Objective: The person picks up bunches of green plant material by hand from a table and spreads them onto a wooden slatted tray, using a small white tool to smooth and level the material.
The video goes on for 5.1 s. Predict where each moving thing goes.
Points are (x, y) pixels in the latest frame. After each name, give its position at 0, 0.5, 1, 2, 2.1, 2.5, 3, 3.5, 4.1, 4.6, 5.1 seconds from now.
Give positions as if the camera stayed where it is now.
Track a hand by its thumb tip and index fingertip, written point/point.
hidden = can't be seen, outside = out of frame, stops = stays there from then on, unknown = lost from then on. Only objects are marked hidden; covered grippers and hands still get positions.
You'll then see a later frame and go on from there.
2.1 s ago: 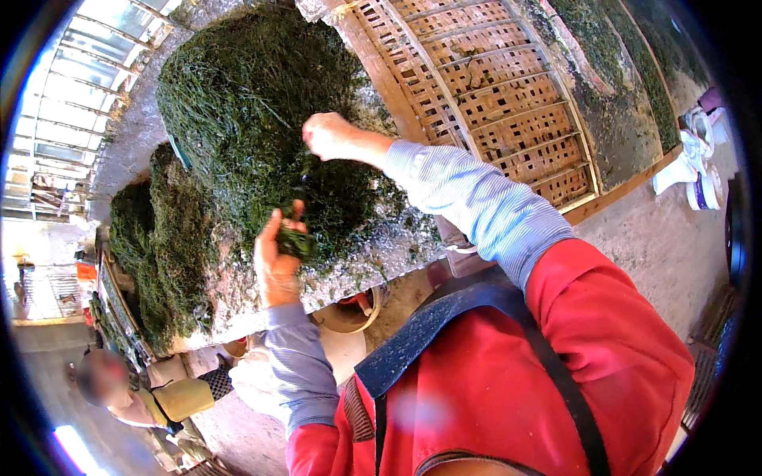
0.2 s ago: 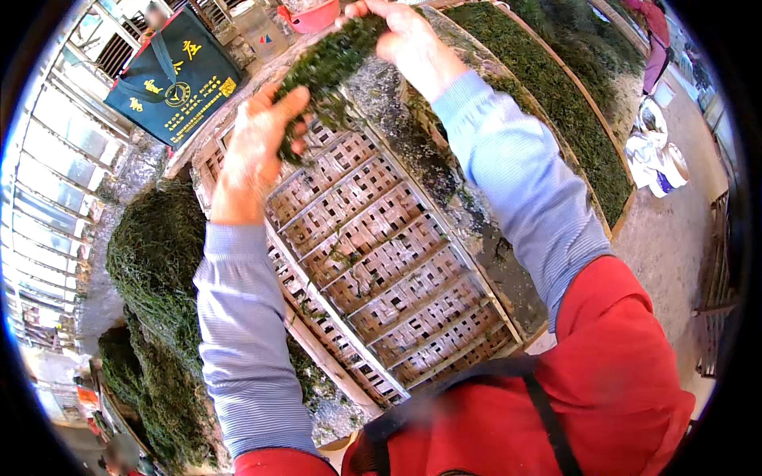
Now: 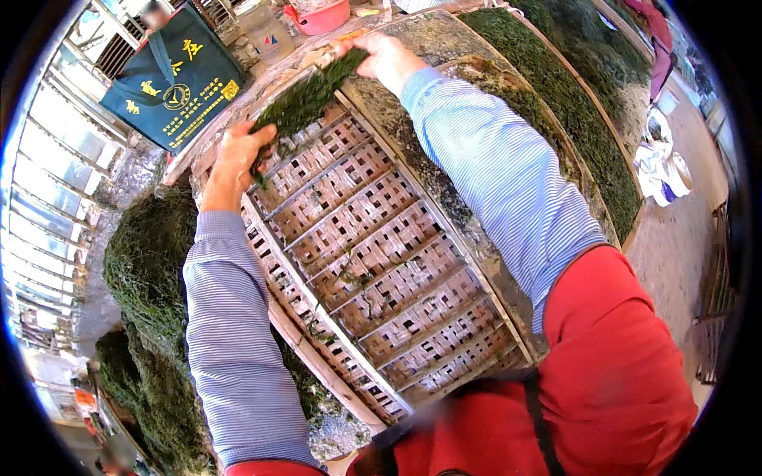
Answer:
bunch of green plant strands: (305, 99) (314, 119) (275, 150) (313, 120) (307, 122) (306, 125) (285, 144) (311, 121) (296, 132) stops
left hand: (275, 128)/(274, 130) (262, 165)/(254, 163) (213, 191)/(210, 193) (272, 181)/(267, 158) (272, 182)/(266, 158) (272, 179)/(268, 154) (338, 131)/(341, 112) (305, 129)/(313, 107) (284, 153)/(285, 141) (248, 197)/(233, 171) (254, 146)/(254, 144)
right hand: (357, 35)/(354, 38) (386, 42)/(394, 40) (301, 129)/(312, 117) (475, 83)/(472, 79) (444, 58)/(442, 53) (343, 92)/(343, 72) (350, 85)/(350, 81) (457, 89)/(463, 71) (402, 49)/(402, 52) (269, 162)/(257, 150) (280, 197)/(263, 185)

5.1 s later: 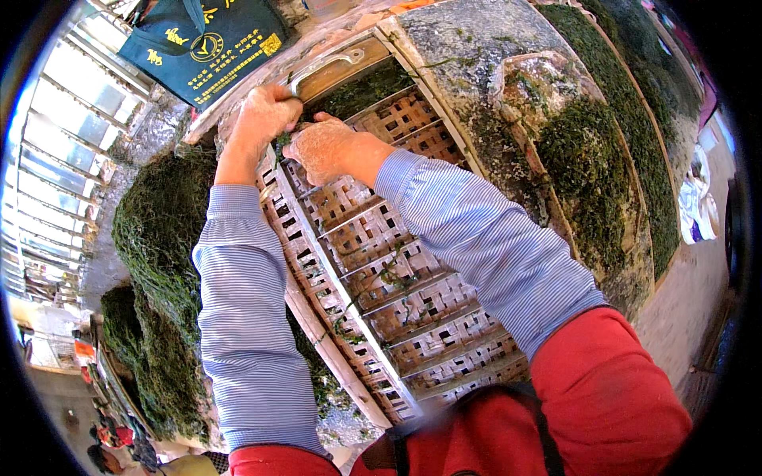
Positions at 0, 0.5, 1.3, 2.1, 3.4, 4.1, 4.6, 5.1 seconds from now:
bunch of green plant strands: (345, 96) (369, 88) (352, 94) (333, 107) (340, 99) (352, 96) (318, 115) (350, 95)
left hand: (292, 110)/(292, 108) (277, 139)/(271, 127) (294, 153)/(306, 129) (378, 101)/(392, 78) (302, 122)/(302, 116) (302, 145)/(299, 133) (296, 152)/(290, 137) (307, 145)/(314, 119)
right hand: (317, 172)/(298, 156) (313, 143)/(318, 134) (583, 87)/(582, 87) (467, 67)/(463, 58) (366, 88)/(373, 85) (513, 103)/(507, 86) (317, 92)/(310, 88) (401, 70)/(405, 70)

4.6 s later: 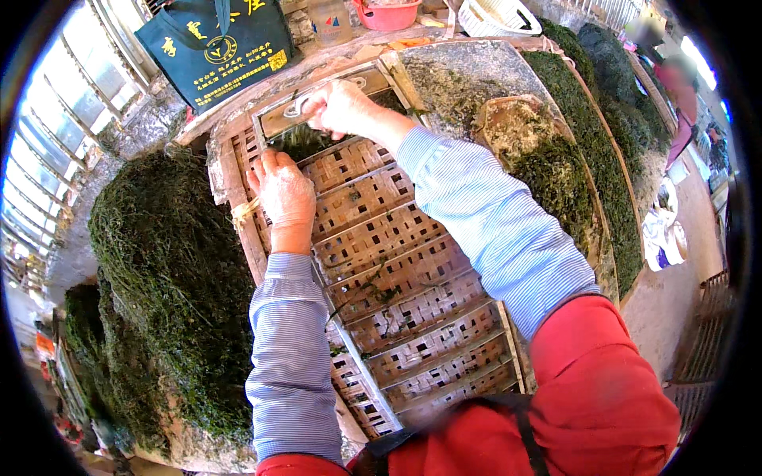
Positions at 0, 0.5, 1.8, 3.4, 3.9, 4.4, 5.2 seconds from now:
bunch of green plant strands: (312, 137) (348, 121) (210, 238) stops
wooden press block with white handle: (312, 101) (312, 101) (313, 104) (315, 139) (304, 166) stops
left hand: (286, 170)/(282, 155) (297, 164)/(305, 141) (313, 303)/(298, 292) (324, 190)/(292, 165) (247, 417)/(226, 401) (240, 433)/(227, 420) (197, 401)/(191, 390)
right hand: (315, 114)/(308, 110) (393, 104)/(396, 104) (361, 90)/(370, 81) (319, 132)/(310, 106) (258, 341)/(210, 317) (253, 365)/(241, 357) (291, 423)/(276, 422)

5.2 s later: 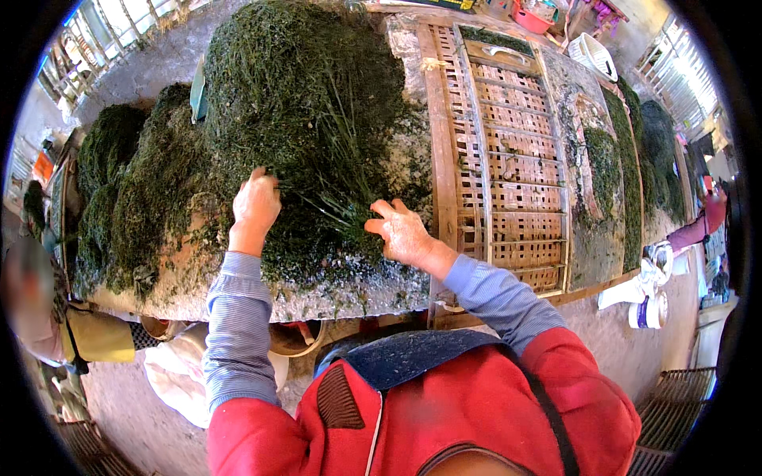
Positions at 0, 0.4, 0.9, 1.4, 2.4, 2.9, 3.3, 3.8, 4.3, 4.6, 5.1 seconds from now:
bunch of green plant strands: (357, 228) (370, 191) (358, 151) (326, 145) (318, 192) (336, 183) (376, 192) (376, 232) (328, 176) (320, 132) (314, 194)
left hand: (279, 192)/(277, 180) (349, 160)/(346, 165) (317, 222)/(326, 223) (318, 152)/(367, 153) (255, 116)/(267, 116) (295, 85)/(308, 83) (376, 169)/(386, 162) (384, 257)/(386, 264) (332, 115)/(347, 123) (303, 74)/(323, 77) (297, 150)/(308, 150)
right hand: (385, 238)/(373, 231) (393, 185)/(381, 179) (386, 136)/(357, 118) (342, 127)/(318, 103) (384, 222)/(381, 203) (399, 265)/(393, 257) (398, 196)/(384, 175) (380, 191)/(367, 169) (355, 175)/(356, 189) (300, 175)/(316, 137) (337, 177)/(338, 170)

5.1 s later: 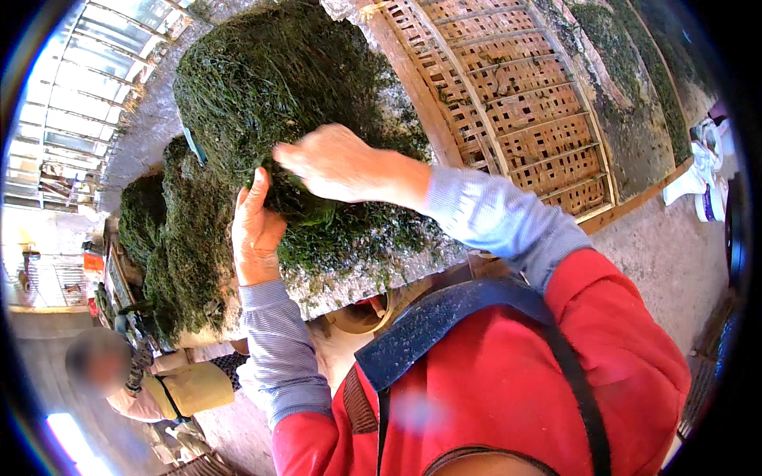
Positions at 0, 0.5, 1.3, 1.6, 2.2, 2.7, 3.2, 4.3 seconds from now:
bunch of green plant strands: (295, 196) (234, 182) (305, 220) (210, 201) (321, 226) (447, 19) outside (430, 3)
left hand: (260, 167)/(275, 159) (160, 171)/(168, 178) (271, 200)/(280, 203) (170, 192)/(190, 175) (322, 236)/(328, 223) (433, 48)/(430, 48) outside (367, 7)/(368, 9)
right hand: (310, 171)/(308, 164) (327, 196)/(337, 197) (361, 226)/(343, 203) (376, 198)/(369, 185) (312, 157)/(300, 177) outside outside outside

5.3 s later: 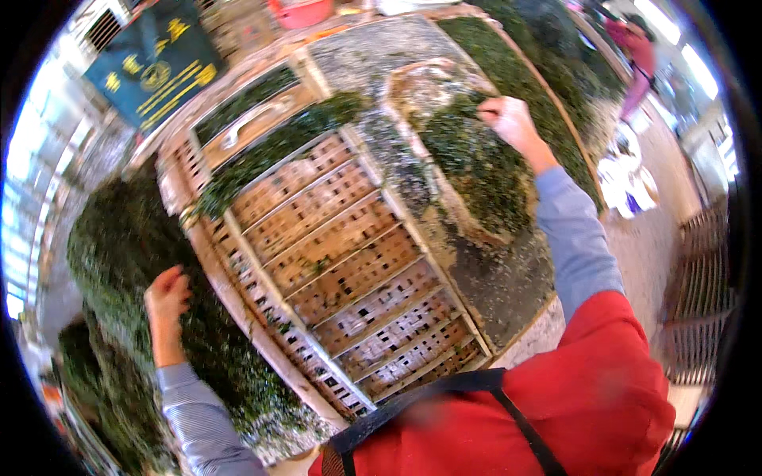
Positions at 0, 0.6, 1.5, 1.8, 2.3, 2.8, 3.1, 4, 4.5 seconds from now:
bunch of green plant strands: (276, 145) (276, 145) (257, 162) (258, 164) (254, 165) (280, 143) (272, 149) (268, 155) (276, 146)
left hand: (184, 282)/(181, 274) (239, 288)/(239, 284) (316, 149)/(318, 131) (312, 154)/(315, 136) (304, 160)/(311, 128) (266, 169)/(267, 149) (244, 193)/(243, 180) (204, 205)/(201, 188) (220, 175)/(217, 166)
right hand: (483, 112)/(485, 107) (307, 81)/(306, 80) (323, 104)/(316, 98) (315, 117)/(312, 113) (392, 104)/(395, 93) (390, 71)/(389, 74) (290, 91)/(288, 92) (239, 222)/(230, 196) (243, 214)/(240, 201)

